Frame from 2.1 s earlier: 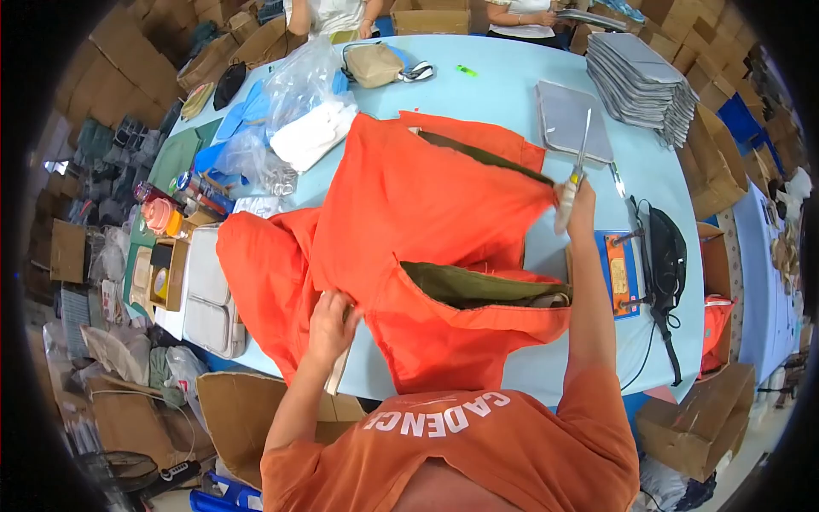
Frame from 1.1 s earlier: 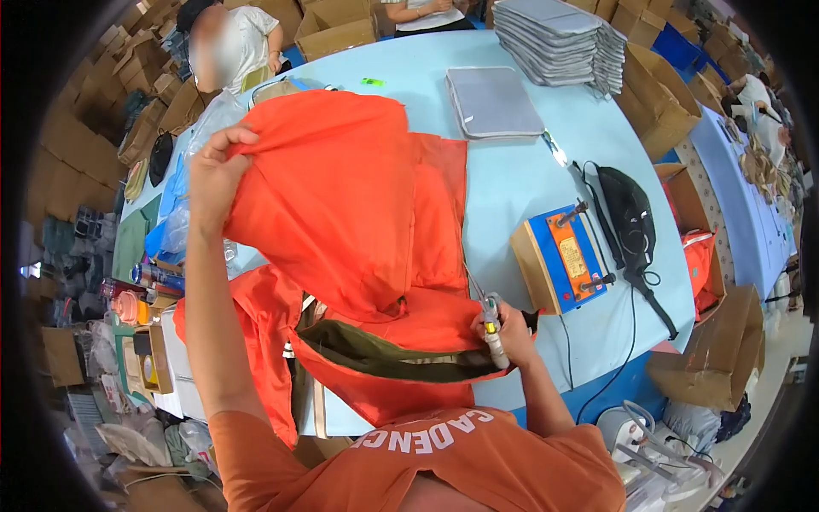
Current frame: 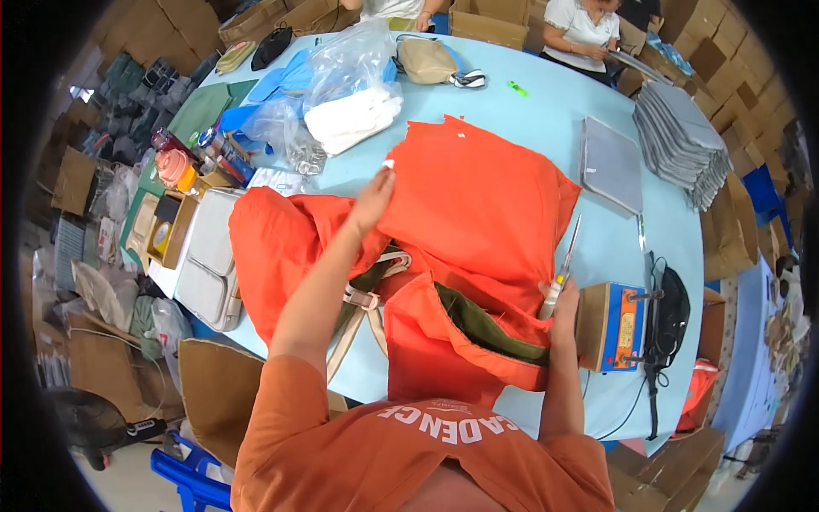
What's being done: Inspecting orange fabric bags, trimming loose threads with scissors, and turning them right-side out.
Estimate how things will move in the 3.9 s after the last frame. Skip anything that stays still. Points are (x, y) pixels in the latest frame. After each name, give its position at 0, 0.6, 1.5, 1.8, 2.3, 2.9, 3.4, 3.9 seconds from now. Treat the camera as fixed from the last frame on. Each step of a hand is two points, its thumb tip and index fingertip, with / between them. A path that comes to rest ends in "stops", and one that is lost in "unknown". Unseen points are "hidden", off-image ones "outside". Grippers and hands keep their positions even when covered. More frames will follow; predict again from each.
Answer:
large scissors with wrapped handles: (561, 276) (576, 275) (586, 255) (575, 258) (551, 242) (513, 207) (507, 226) (546, 268)
orange fabric bag: (476, 205) (494, 207) (478, 212) (476, 216) (464, 212) (477, 205) (453, 192) (485, 219)
left hand: (395, 178)/(392, 170) (459, 232)/(458, 229) (383, 192)/(394, 190) (354, 221)/(361, 213) (410, 247)/(413, 250) (464, 261)/(454, 253) (415, 227)/(406, 231) (434, 237)/(443, 235)
right hand: (543, 281)/(555, 283) (564, 275)/(573, 281) (574, 255)/(587, 260) (563, 259)/(580, 267) (534, 240)/(549, 237) (484, 213)/(499, 212) (480, 224)/(494, 228) (530, 269)/(534, 264)

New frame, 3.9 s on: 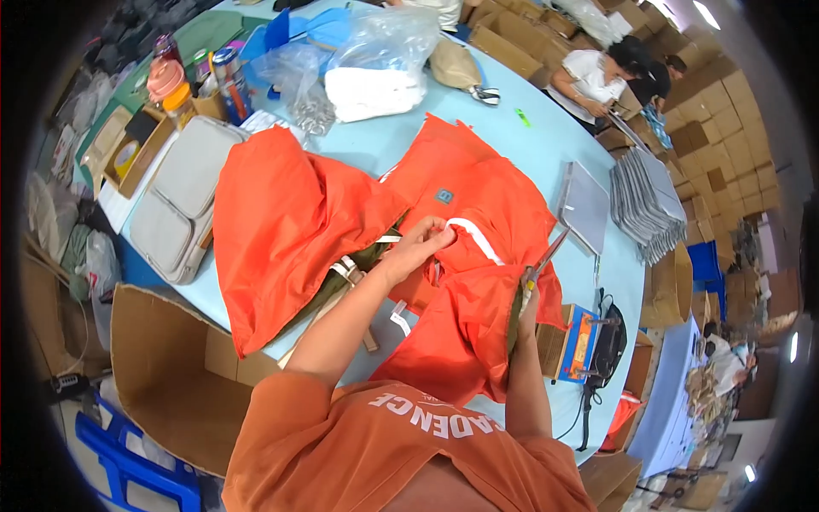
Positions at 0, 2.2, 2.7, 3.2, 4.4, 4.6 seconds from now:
large scissors with wrapped handles: (531, 279) (499, 316) (491, 321) (491, 323) (592, 180) (572, 220)
orange fabric bag: (493, 224) (505, 193) (505, 191) (508, 192) (489, 175) (482, 187)
left hand: (455, 229)/(456, 229) (470, 239)/(467, 237) (468, 237)/(465, 236) (469, 238)/(466, 238) (406, 300)/(415, 273) (402, 299)/(404, 282)
right hand: (517, 277)/(521, 274) (495, 305)/(483, 300) (482, 301)/(470, 293) (479, 295)/(465, 294) (579, 180)/(575, 180) (574, 224)/(575, 221)

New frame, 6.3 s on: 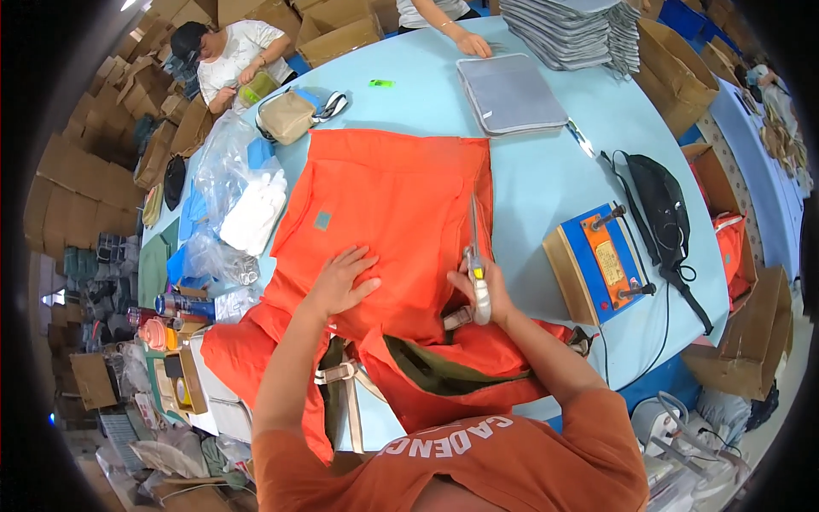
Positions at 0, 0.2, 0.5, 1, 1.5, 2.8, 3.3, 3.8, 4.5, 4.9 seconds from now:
large scissors with wrapped handles: (477, 266) (467, 228) (464, 169) (564, 339) (549, 349) (473, 238) (450, 269) (442, 318) (486, 389) (483, 388)
orange fabric bag: (377, 230) (381, 226) (383, 225) (363, 216) stops
orange fabric bag: (448, 378) (448, 378) (448, 378) (451, 377) (390, 405) (368, 234) (407, 263) (416, 263) (471, 305) (472, 312)
left hand: (377, 285)/(373, 253) (372, 281)/(355, 250) (400, 251)/(372, 225) (383, 381)/(383, 365) (260, 418)/(259, 405) (390, 295)/(387, 302) (386, 369)/(375, 360) (413, 348)/(411, 339) (397, 303)/(400, 300) (400, 303)/(408, 301)
right hand: (452, 272)/(467, 271) (455, 235)/(462, 234) (471, 179)/(477, 176) (558, 352)/(562, 329) (531, 369)/(536, 342) (456, 244)/(475, 219) (452, 283)/(464, 264) (421, 329)/(439, 310) (481, 420)/(467, 395) (477, 419)/(466, 400)

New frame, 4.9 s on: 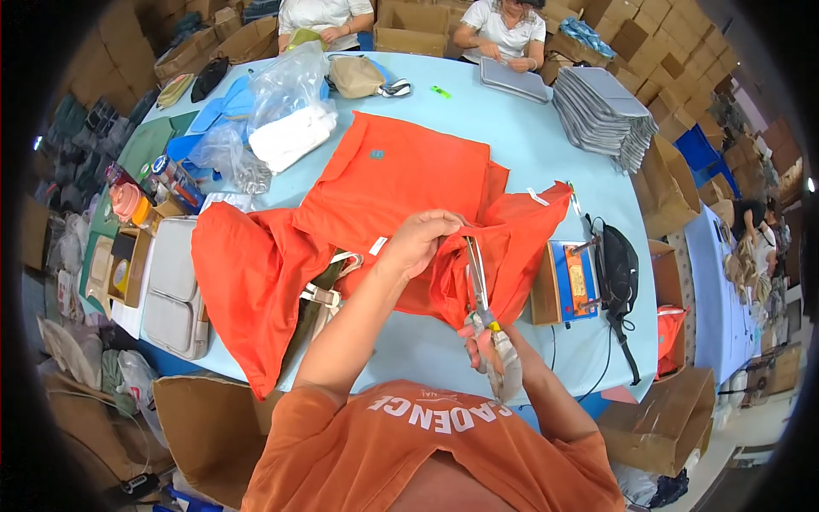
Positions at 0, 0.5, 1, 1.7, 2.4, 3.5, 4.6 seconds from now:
large scissors with wrapped handles: (488, 321) (482, 324) (481, 324) (484, 320) (537, 275) (462, 206) (391, 351)
orange fabric bag: (502, 252) (504, 255) (514, 256) (512, 254) (458, 250) (400, 209) (419, 198)
left hand: (457, 224)/(463, 225) (462, 234)/(467, 236) (476, 248)/(480, 251) (476, 249)/(480, 252) (324, 235)/(330, 231) (368, 159)/(352, 142) (278, 392)/(259, 387)
right hand: (479, 346)/(465, 335) (474, 340)/(463, 341) (466, 343)/(471, 334) (466, 336)/(480, 323) (524, 270)/(547, 265) (460, 211)/(474, 204) (382, 367)/(382, 355)

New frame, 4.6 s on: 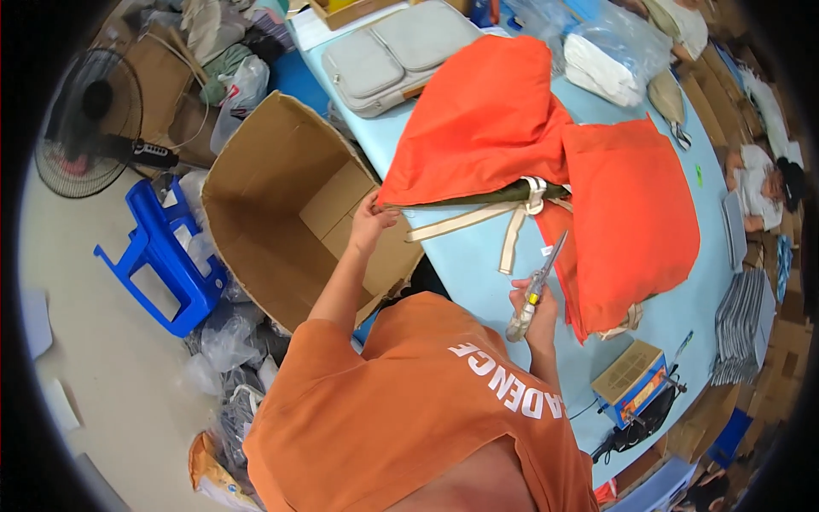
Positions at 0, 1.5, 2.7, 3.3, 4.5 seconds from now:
large scissors with wrapped handles: (535, 291) (594, 284) (619, 303) (590, 305) (550, 331)
orange fabric bag: (480, 128) (582, 179) (559, 180) (536, 163) (520, 170)
left hand: (392, 209)/(377, 187) (731, 91)/(727, 72) (499, 87)/(494, 90) (554, 219)/(570, 224) (529, 233)/(550, 230)
right hand: (514, 293)/(524, 285) (570, 268)/(585, 271) (610, 293)/(620, 296) (574, 299)/(586, 297) (553, 342)/(539, 333)

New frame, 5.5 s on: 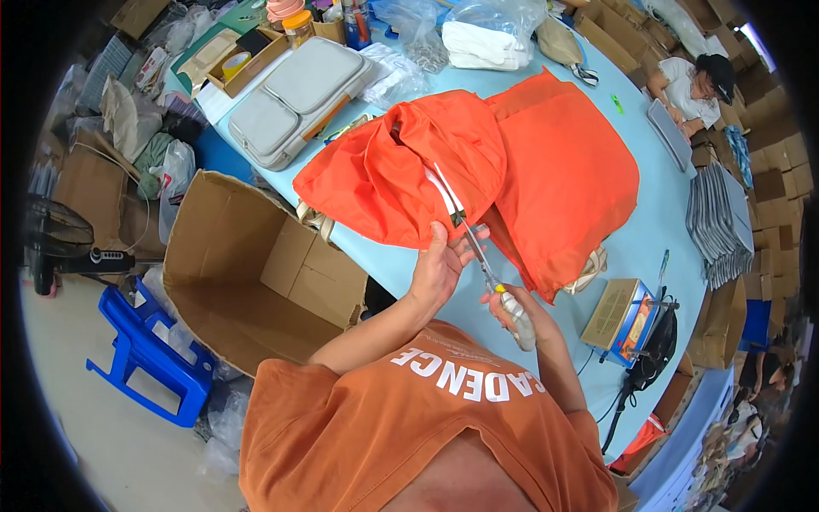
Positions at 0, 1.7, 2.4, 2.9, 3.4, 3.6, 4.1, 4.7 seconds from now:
large scissors with wrapped handles: (495, 285) (523, 280) (553, 267) (470, 101) (470, 116) (526, 167) (568, 265) (561, 287)
orange fabric bag: (407, 169) (398, 172) (412, 210) (402, 207) (370, 193) (351, 202) (430, 240) (434, 232)
left hand: (435, 219)/(465, 212) (419, 261)/(437, 257) (283, 216)/(312, 218) (294, 209)/(308, 219) (228, 128)/(225, 111) (264, 46)/(288, 16) (426, 259)/(426, 253) (402, 129)/(387, 132)
right hand: (506, 289)/(501, 307) (511, 283)/(507, 283) (556, 263)/(561, 264) (471, 95)/(476, 88) (449, 137)/(459, 126) (492, 186)/(505, 171) (527, 263)/(543, 260) (523, 282)/(535, 278)

